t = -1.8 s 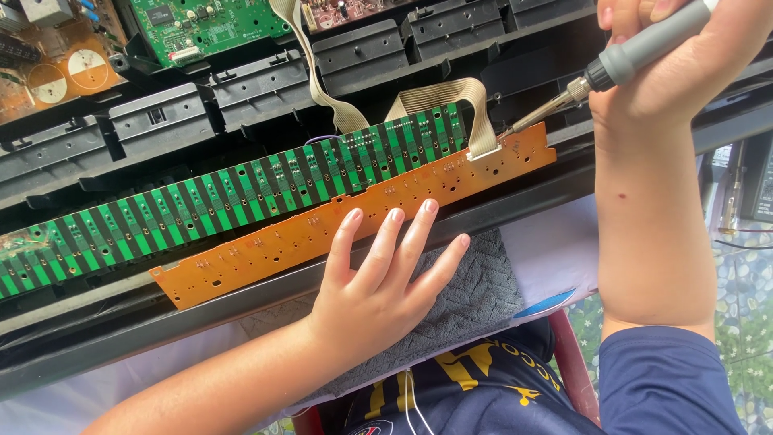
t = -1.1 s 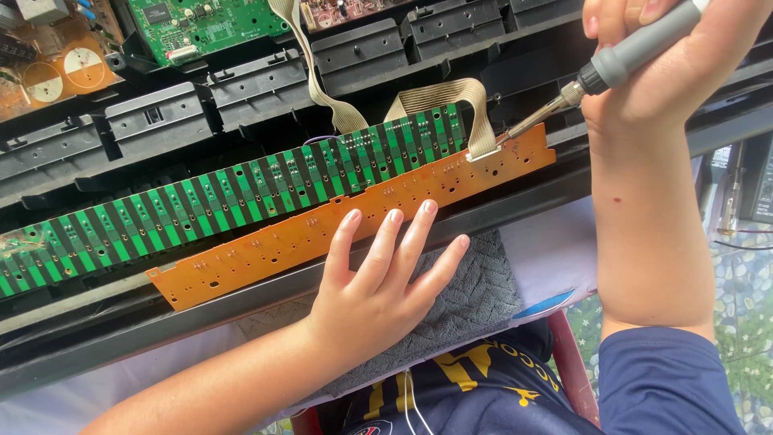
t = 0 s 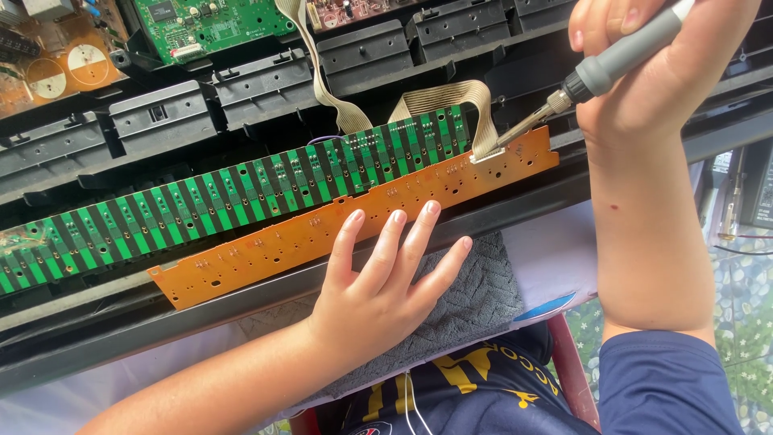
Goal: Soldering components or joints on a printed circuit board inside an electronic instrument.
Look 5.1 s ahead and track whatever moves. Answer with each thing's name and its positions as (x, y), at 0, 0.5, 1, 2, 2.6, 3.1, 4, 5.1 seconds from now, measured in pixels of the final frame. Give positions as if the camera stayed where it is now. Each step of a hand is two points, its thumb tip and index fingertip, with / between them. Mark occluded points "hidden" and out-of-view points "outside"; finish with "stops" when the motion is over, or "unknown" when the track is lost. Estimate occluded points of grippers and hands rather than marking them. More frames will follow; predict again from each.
soldering iron with grey and white handle: (638, 50) (633, 53) (639, 45) (636, 51) (663, 25) (666, 22) (672, 17) (675, 16)

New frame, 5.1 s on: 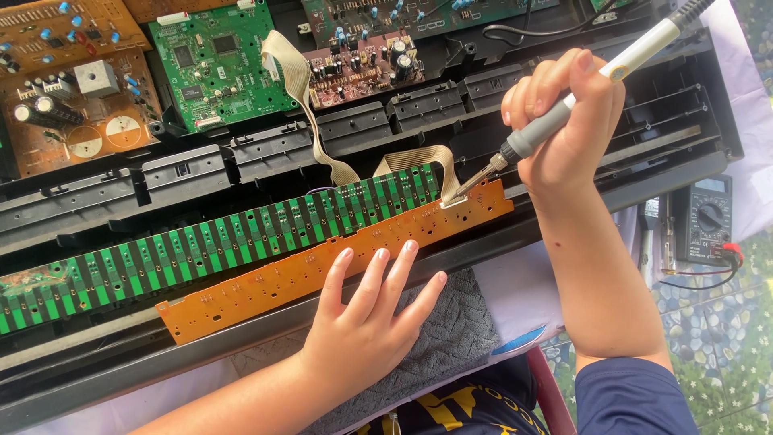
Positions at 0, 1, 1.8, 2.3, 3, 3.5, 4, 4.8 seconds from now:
soldering iron with grey and white handle: (571, 104) (572, 104) (572, 104) (571, 105) (575, 106) (582, 110) (554, 132) (556, 139)
right hand: (579, 55)/(547, 115) (581, 55)/(545, 113) (581, 54)/(545, 113) (581, 56)/(545, 113) (586, 54)/(554, 112) (592, 62)/(568, 114) (568, 83)/(530, 132) (568, 88)/(537, 137)

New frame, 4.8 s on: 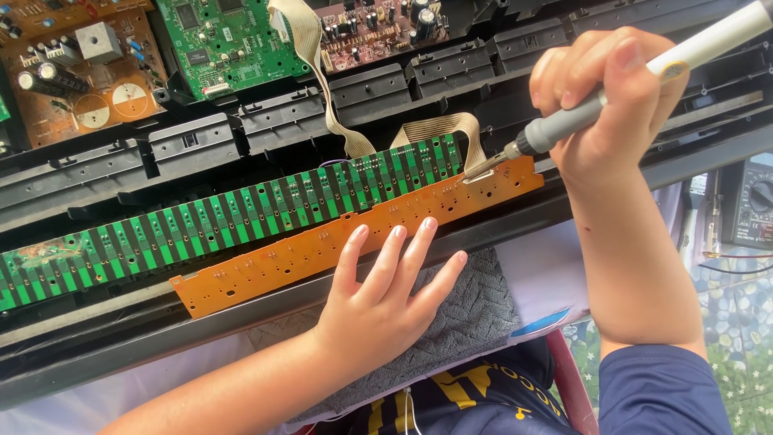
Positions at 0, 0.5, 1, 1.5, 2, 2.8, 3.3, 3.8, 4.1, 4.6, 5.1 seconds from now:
soldering iron with grey and white handle: (600, 104) (602, 135) (595, 133) (592, 136) (605, 124) (604, 125) (597, 137) (604, 146) (586, 158) (602, 158) (598, 157)
right hand: (623, 42)/(576, 103) (633, 83)/(573, 133) (618, 77)/(570, 127) (618, 84)/(565, 135) (631, 65)/(579, 123) (630, 67)/(580, 122) (621, 85)/(575, 136) (633, 99)/(582, 144) (606, 115)/(562, 153) (621, 111)/(577, 150) (632, 113)/(574, 151)

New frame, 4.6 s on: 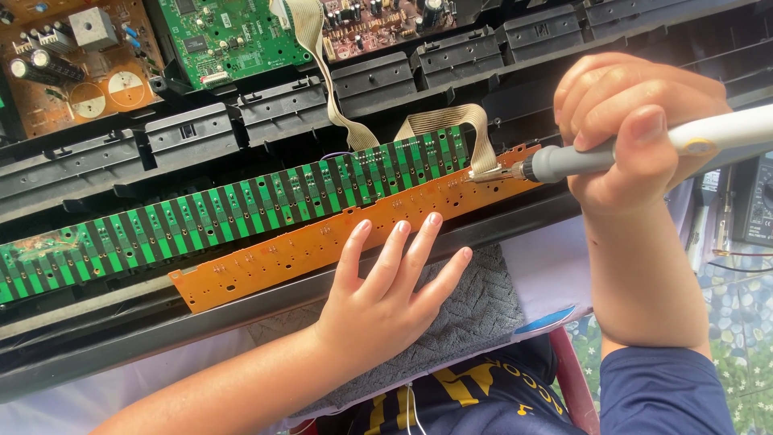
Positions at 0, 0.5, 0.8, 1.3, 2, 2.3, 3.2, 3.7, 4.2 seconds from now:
soldering iron with grey and white handle: (617, 152) (613, 152) (606, 149) (629, 140) (613, 140) (626, 139) (602, 138) (614, 135) (622, 128)
right hand: (640, 103)/(590, 144) (652, 105)/(586, 145) (636, 100)/(579, 142) (665, 87)/(603, 135) (645, 84)/(590, 137) (668, 82)/(603, 132) (638, 87)/(579, 133) (654, 81)/(591, 128) (664, 71)/(598, 120)

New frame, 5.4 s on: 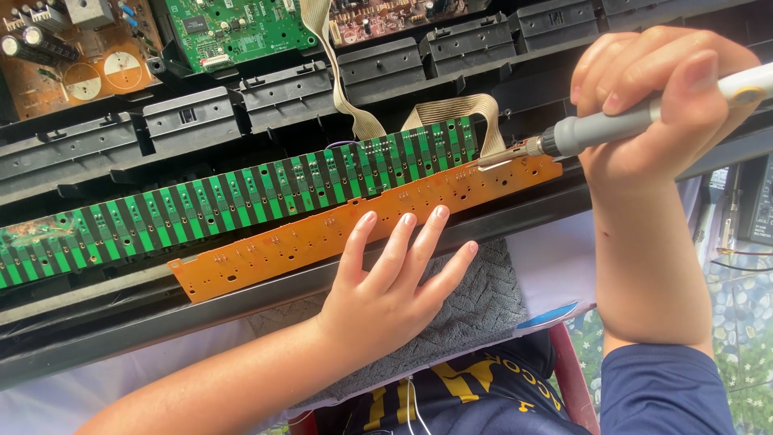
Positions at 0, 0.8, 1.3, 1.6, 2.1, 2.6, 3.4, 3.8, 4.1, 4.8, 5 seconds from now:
soldering iron with grey and white handle: (643, 116) (566, 141) (575, 132) (595, 123) (564, 135) (597, 118) (601, 116) (561, 125) (564, 126) (598, 105) (568, 122)
right hand: (694, 54)/(618, 109) (581, 124)/(524, 139) (598, 95)/(542, 134) (629, 71)/(564, 124) (565, 120)/(527, 134) (614, 69)/(564, 113) (610, 61)/(568, 110) (556, 94)/(521, 128) (562, 91)/(523, 124) (610, 48)/(563, 102) (566, 81)/(530, 118)

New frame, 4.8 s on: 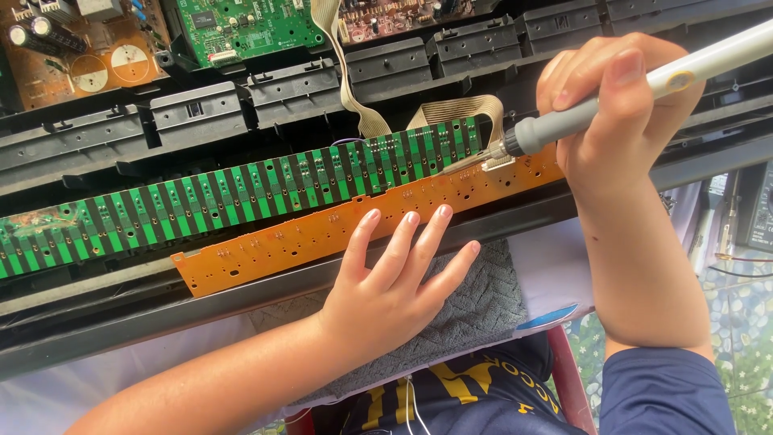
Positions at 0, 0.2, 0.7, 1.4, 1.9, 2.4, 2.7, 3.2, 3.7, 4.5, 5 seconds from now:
soldering iron with grey and white handle: (604, 108) (574, 123) (593, 116) (568, 125) (596, 108) (561, 127) (576, 120) (591, 107) (565, 123) (563, 125) (597, 101)
right hand: (617, 50)/(568, 104) (573, 83)/(535, 119) (599, 57)/(557, 111) (562, 83)/(527, 125) (606, 48)/(560, 104) (563, 100)/(522, 125) (582, 67)/(540, 118) (615, 60)/(557, 105) (564, 78)/(529, 118) (564, 82)/(528, 118) (611, 47)/(576, 101)

